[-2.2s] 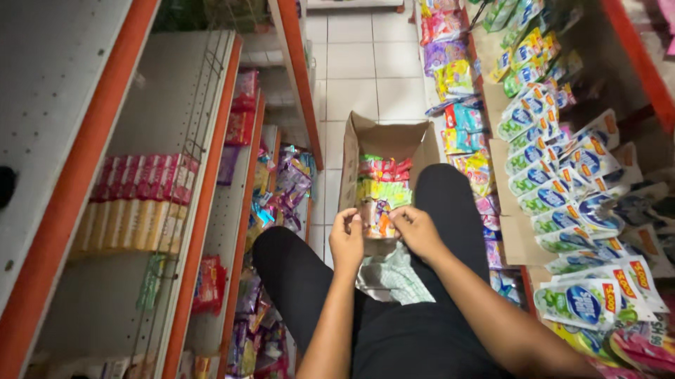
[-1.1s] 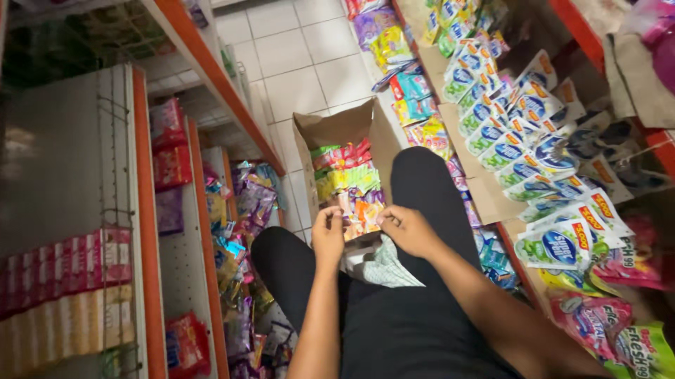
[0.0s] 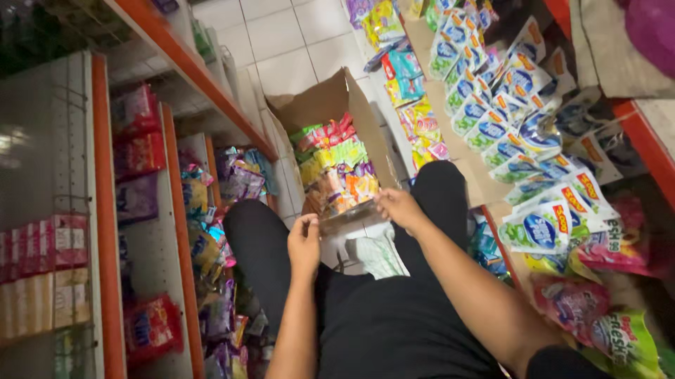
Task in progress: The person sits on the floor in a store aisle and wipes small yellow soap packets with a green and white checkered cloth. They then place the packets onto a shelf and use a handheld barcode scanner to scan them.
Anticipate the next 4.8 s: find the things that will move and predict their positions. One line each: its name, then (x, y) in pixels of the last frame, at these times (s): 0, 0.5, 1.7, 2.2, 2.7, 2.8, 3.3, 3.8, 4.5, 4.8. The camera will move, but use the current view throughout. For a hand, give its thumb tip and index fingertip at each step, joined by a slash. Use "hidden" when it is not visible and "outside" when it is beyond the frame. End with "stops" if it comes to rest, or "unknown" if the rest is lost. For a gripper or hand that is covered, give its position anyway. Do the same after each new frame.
open cardboard box of soap packets: (333, 151) (332, 133) (321, 140) stops
small yellow soap packet: hidden hidden hidden hidden (349, 175) (346, 173) (339, 177) (317, 177) (329, 211) (335, 219)
left hand: (316, 220)/(318, 217) (317, 207)/(320, 205) (327, 171)/(329, 172) (328, 171)/(330, 170) (331, 173)/(331, 173) (329, 176)/(329, 176) (322, 178)/(323, 178) (315, 175)/(317, 172) (309, 204)/(323, 205) (319, 203)/(333, 208)
right hand: (379, 200)/(375, 202) (367, 182)/(365, 186) (356, 176)/(355, 179) (349, 179)/(348, 182) (339, 184)/(338, 187) (337, 183)/(337, 185) (340, 171)/(336, 174) (323, 204)/(322, 204) (372, 191)/(369, 191) (345, 203)/(349, 198)

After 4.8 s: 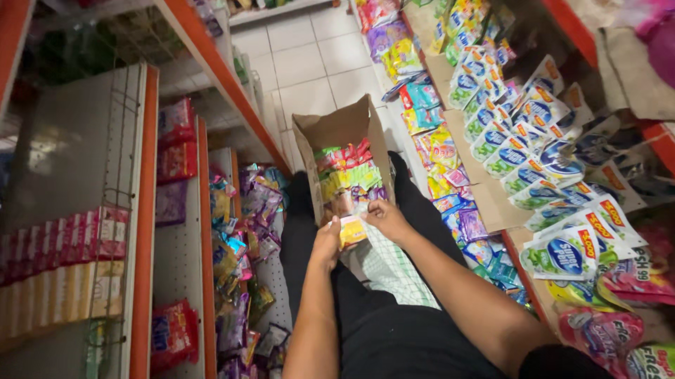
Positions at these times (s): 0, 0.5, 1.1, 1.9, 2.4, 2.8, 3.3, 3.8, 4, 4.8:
left hand: (336, 217)/(349, 222) (350, 229)/(350, 224) (347, 225)/(347, 221) (341, 218)/(346, 219) (342, 217)/(349, 223) (351, 229)/(355, 229) (355, 230)/(357, 233) (356, 229)/(357, 232) (355, 228)/(355, 231) (364, 233)/(365, 230)
right hand: (362, 216)/(365, 212) (357, 207)/(366, 215) (361, 207)/(362, 212) (356, 213)/(355, 216) (359, 201)/(356, 211) (353, 219)/(358, 220) (353, 215)/(366, 220) (353, 213)/(358, 215) (353, 217)/(359, 218) (357, 203)/(360, 212)

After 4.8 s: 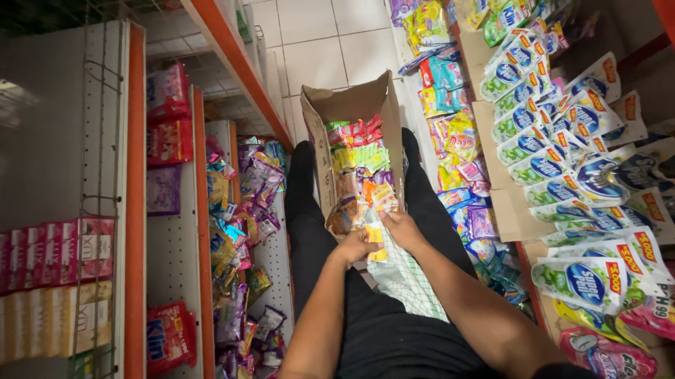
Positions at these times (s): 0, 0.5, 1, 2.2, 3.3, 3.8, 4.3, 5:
small yellow soap packet: (376, 243) (372, 236) (374, 241) (367, 235) (366, 232) (367, 236) (365, 237) (356, 234)
left hand: (382, 246)/(382, 243) (378, 248)/(377, 238) (378, 250)/(382, 241) (369, 239)/(365, 233) (361, 228)/(362, 227) (362, 230)/(362, 228) (361, 227)/(365, 228) (350, 220)/(355, 223)
right hand: (381, 215)/(381, 223) (384, 216)/(391, 226) (382, 217)/(385, 222) (390, 210)/(385, 210) (384, 214)/(387, 216) (377, 223)/(382, 224) (373, 229)/(374, 224) (357, 232)/(362, 218)

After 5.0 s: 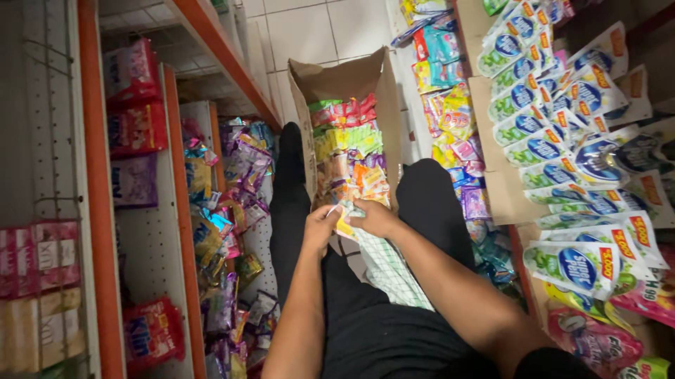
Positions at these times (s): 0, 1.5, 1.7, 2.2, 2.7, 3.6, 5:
green and white checkered cloth: (388, 261) (400, 269) (394, 258) (397, 269) (395, 268) (397, 268) (394, 262)
small yellow soap packet: (346, 223) (359, 234) (358, 232) (359, 234) (358, 237) (356, 231) (346, 218)
left hand: (339, 209)/(344, 211) (361, 228)/(363, 218) (360, 230)/(363, 219) (363, 231)/(363, 220) (364, 235)/(365, 223) (362, 231)/(360, 223) (338, 211)/(348, 203)
right hand: (346, 221)/(351, 206) (365, 206)/(370, 213) (371, 196)/(374, 206) (367, 206)/(373, 212) (366, 208)/(372, 211) (368, 212)/(369, 208) (380, 199)/(375, 192)

